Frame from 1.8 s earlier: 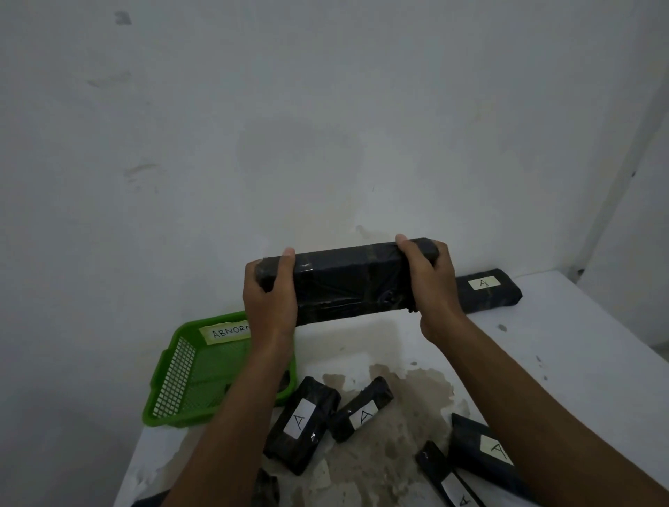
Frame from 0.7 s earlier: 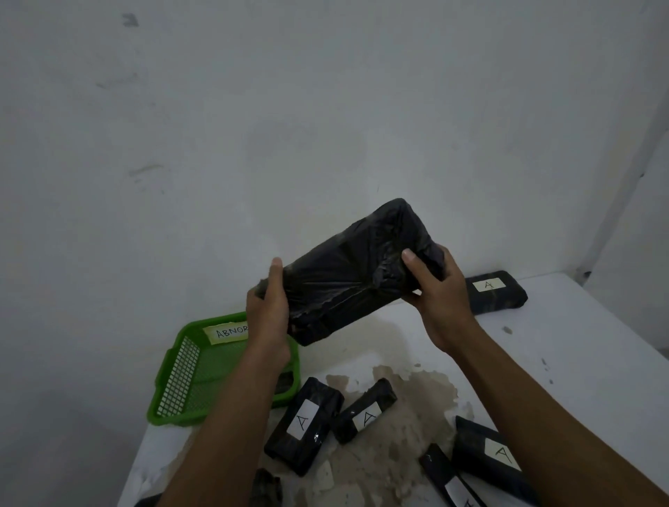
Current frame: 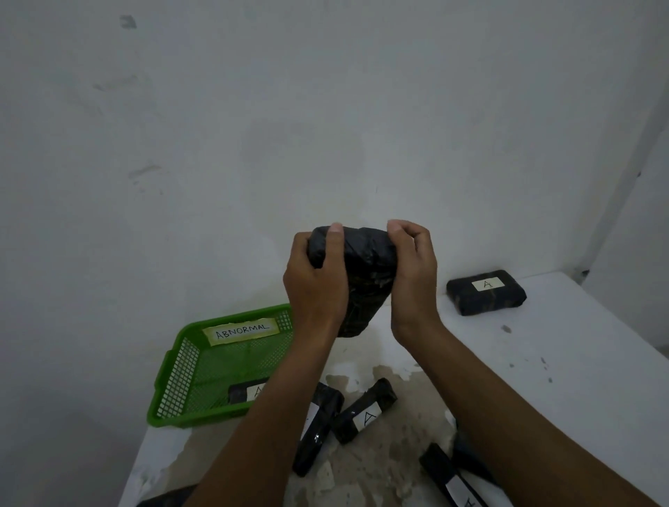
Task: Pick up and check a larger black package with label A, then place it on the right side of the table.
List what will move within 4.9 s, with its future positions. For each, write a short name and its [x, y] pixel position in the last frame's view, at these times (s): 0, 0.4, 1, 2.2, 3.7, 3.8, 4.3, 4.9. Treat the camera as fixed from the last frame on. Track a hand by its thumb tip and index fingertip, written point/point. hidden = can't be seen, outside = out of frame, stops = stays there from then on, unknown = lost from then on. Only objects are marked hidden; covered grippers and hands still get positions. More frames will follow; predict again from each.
large black package labeled A: [358, 277] [348, 288] [342, 284] [349, 299] [347, 321] [347, 326] [391, 315] [511, 338]
left hand: [330, 223]/[336, 238] [313, 242]/[322, 255] [308, 256]/[315, 268] [310, 221]/[326, 238] [324, 257]/[315, 237] [319, 260]/[315, 242] [338, 275]/[336, 288] [467, 328]/[465, 344]
right hand: [389, 224]/[386, 222] [365, 243]/[372, 243] [377, 245]/[349, 278] [364, 253]/[360, 262] [350, 292]/[345, 270] [351, 294]/[348, 276] [438, 315]/[435, 322] [552, 319]/[557, 331]

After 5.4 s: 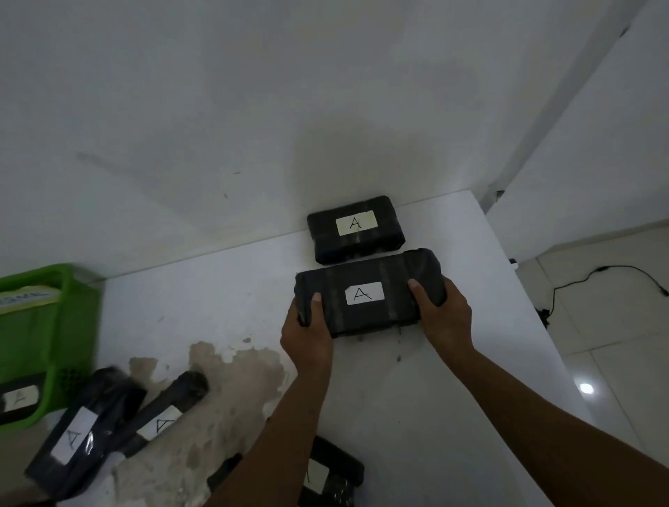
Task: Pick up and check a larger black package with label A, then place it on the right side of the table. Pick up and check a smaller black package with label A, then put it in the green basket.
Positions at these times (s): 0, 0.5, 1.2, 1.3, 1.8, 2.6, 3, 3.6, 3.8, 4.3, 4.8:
left hand: [313, 291]/[305, 292] [319, 286]/[294, 281] [171, 445]/[159, 422] [148, 473]/[135, 451] outside outside outside outside outside outside outside
right hand: [412, 277]/[423, 275] [402, 272]/[427, 253] [267, 390]/[279, 351] [244, 414]/[255, 374] outside/[170, 478] outside outside/[47, 461] outside outside outside outside

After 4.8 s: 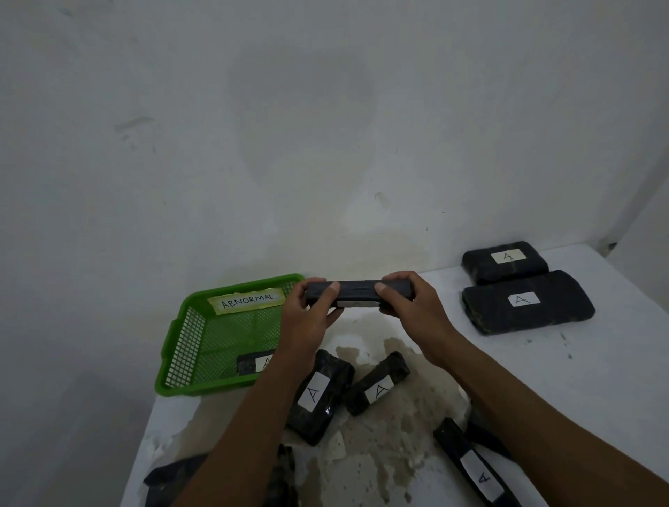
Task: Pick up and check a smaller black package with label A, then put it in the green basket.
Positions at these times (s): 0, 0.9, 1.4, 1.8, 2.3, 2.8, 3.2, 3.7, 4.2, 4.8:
small slim black package labeled A: [359, 293] [355, 297] [357, 295] [362, 298] [359, 301] [364, 289] [364, 290] [366, 294] [359, 306] [374, 320]
left hand: [334, 285]/[328, 283] [330, 285]/[313, 269] [332, 291]/[317, 272] [336, 284]/[335, 284] [330, 287]/[330, 293] [327, 285]/[309, 271] [350, 269]/[352, 257] [354, 279]/[352, 267] [350, 307]/[344, 293] [357, 277]/[372, 296]
right hand: [379, 283]/[382, 280] [379, 285]/[384, 281] [378, 290]/[385, 270] [387, 280]/[388, 276] [380, 288]/[381, 289] [374, 288]/[387, 264] [376, 276]/[375, 256] [376, 279]/[373, 269] [388, 281]/[380, 281] [383, 279]/[375, 283]

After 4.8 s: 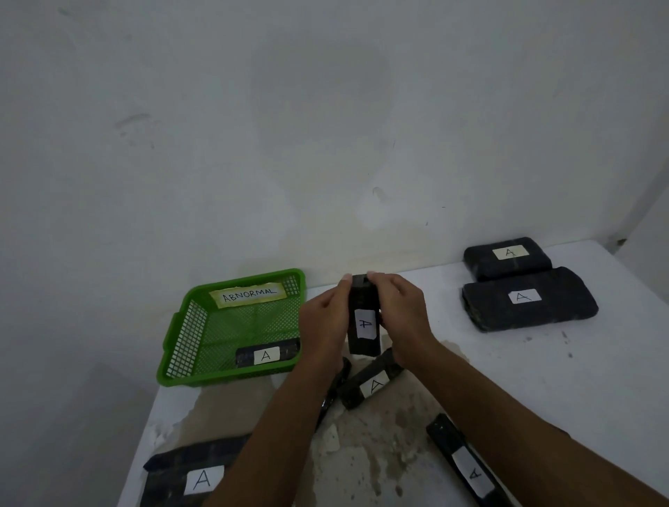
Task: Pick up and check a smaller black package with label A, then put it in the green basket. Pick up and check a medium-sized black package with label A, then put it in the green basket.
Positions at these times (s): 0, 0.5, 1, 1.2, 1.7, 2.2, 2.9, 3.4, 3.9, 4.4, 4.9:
small slim black package labeled A: [364, 316] [362, 331] [298, 340] [272, 334] [257, 321] [260, 332] stops
medium black package labeled A: [334, 388] [334, 388] [334, 388] [334, 388] [334, 388] [334, 388] [334, 388] [315, 384] [320, 378] [331, 300] [330, 242]
left hand: [348, 273]/[362, 292] [346, 293]/[358, 305] [276, 318]/[269, 315] [249, 325]/[244, 321] [243, 345]/[237, 353] [246, 353]/[240, 360] [262, 354]/[253, 349] [311, 387]/[282, 399] [310, 387]/[294, 394] [310, 298]/[296, 293] [299, 244]/[284, 224]
right hand: [374, 275]/[367, 278] [364, 288]/[363, 296] [299, 336]/[300, 313] [278, 335]/[280, 317] [262, 320]/[261, 311] [265, 326]/[260, 323] [301, 321]/[299, 311] [331, 357]/[341, 335] [327, 353]/[343, 359] [353, 282]/[361, 276] [345, 236]/[363, 218]

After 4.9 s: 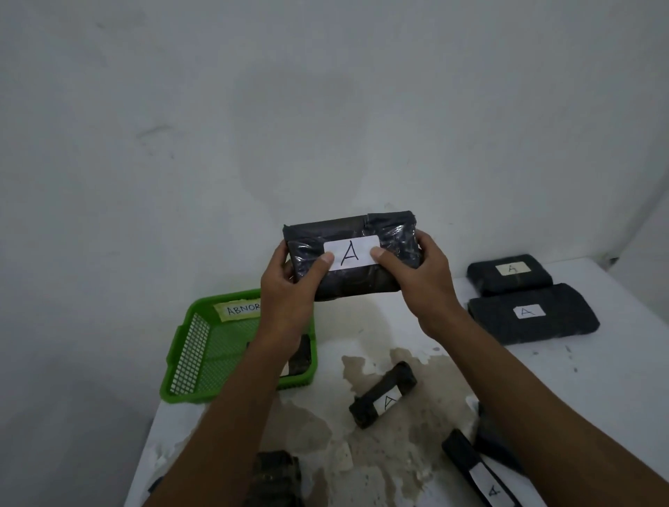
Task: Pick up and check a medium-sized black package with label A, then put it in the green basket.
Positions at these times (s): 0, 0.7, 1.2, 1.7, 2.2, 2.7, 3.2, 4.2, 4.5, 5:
medium black package labeled A: [352, 255] [357, 263] [354, 259] [367, 260] [357, 268] [354, 267] [354, 272] [341, 267] [364, 259] [360, 276]
left hand: [330, 255]/[313, 236] [335, 261]/[317, 236] [320, 240]/[317, 254] [317, 231]/[326, 240] [336, 262]/[322, 253] [332, 264]/[310, 237] [317, 239]/[309, 236] [296, 232]/[290, 239] [357, 237]/[354, 233] [342, 247]/[348, 258]
right hand: [375, 249]/[390, 232] [393, 234]/[394, 236] [375, 238]/[387, 242] [397, 238]/[404, 241] [378, 259]/[385, 248] [376, 257]/[383, 246] [384, 240]/[385, 247] [371, 269]/[379, 233] [357, 273]/[365, 238] [372, 261]/[369, 264]

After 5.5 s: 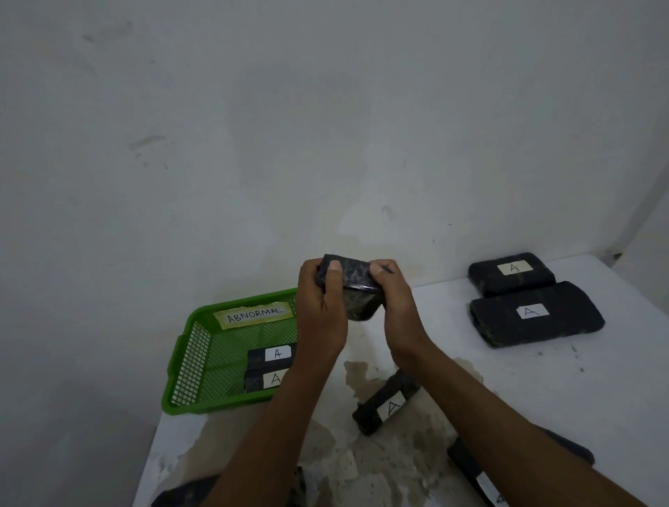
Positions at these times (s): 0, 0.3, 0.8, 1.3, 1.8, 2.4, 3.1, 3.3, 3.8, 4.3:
medium black package labeled A: [354, 285] [366, 299] [348, 299] [349, 317] [317, 317] [252, 352] [207, 347] [208, 344] [210, 363] [207, 365]
left hand: [336, 259]/[339, 265] [333, 271]/[355, 266] [312, 247]/[325, 255] [327, 262]/[331, 274] [254, 293]/[283, 291] [195, 354]/[207, 360] [156, 343]/[168, 348] [169, 357]/[164, 352] [169, 365]/[179, 364] [171, 367]/[179, 365]
right hand: [373, 265]/[356, 273] [369, 282]/[355, 281] [353, 269]/[344, 270] [354, 261]/[344, 278] [334, 321]/[343, 309] [279, 353]/[296, 323] [221, 349]/[224, 339] [214, 347]/[224, 344] [205, 378]/[225, 371] [202, 388]/[217, 368]

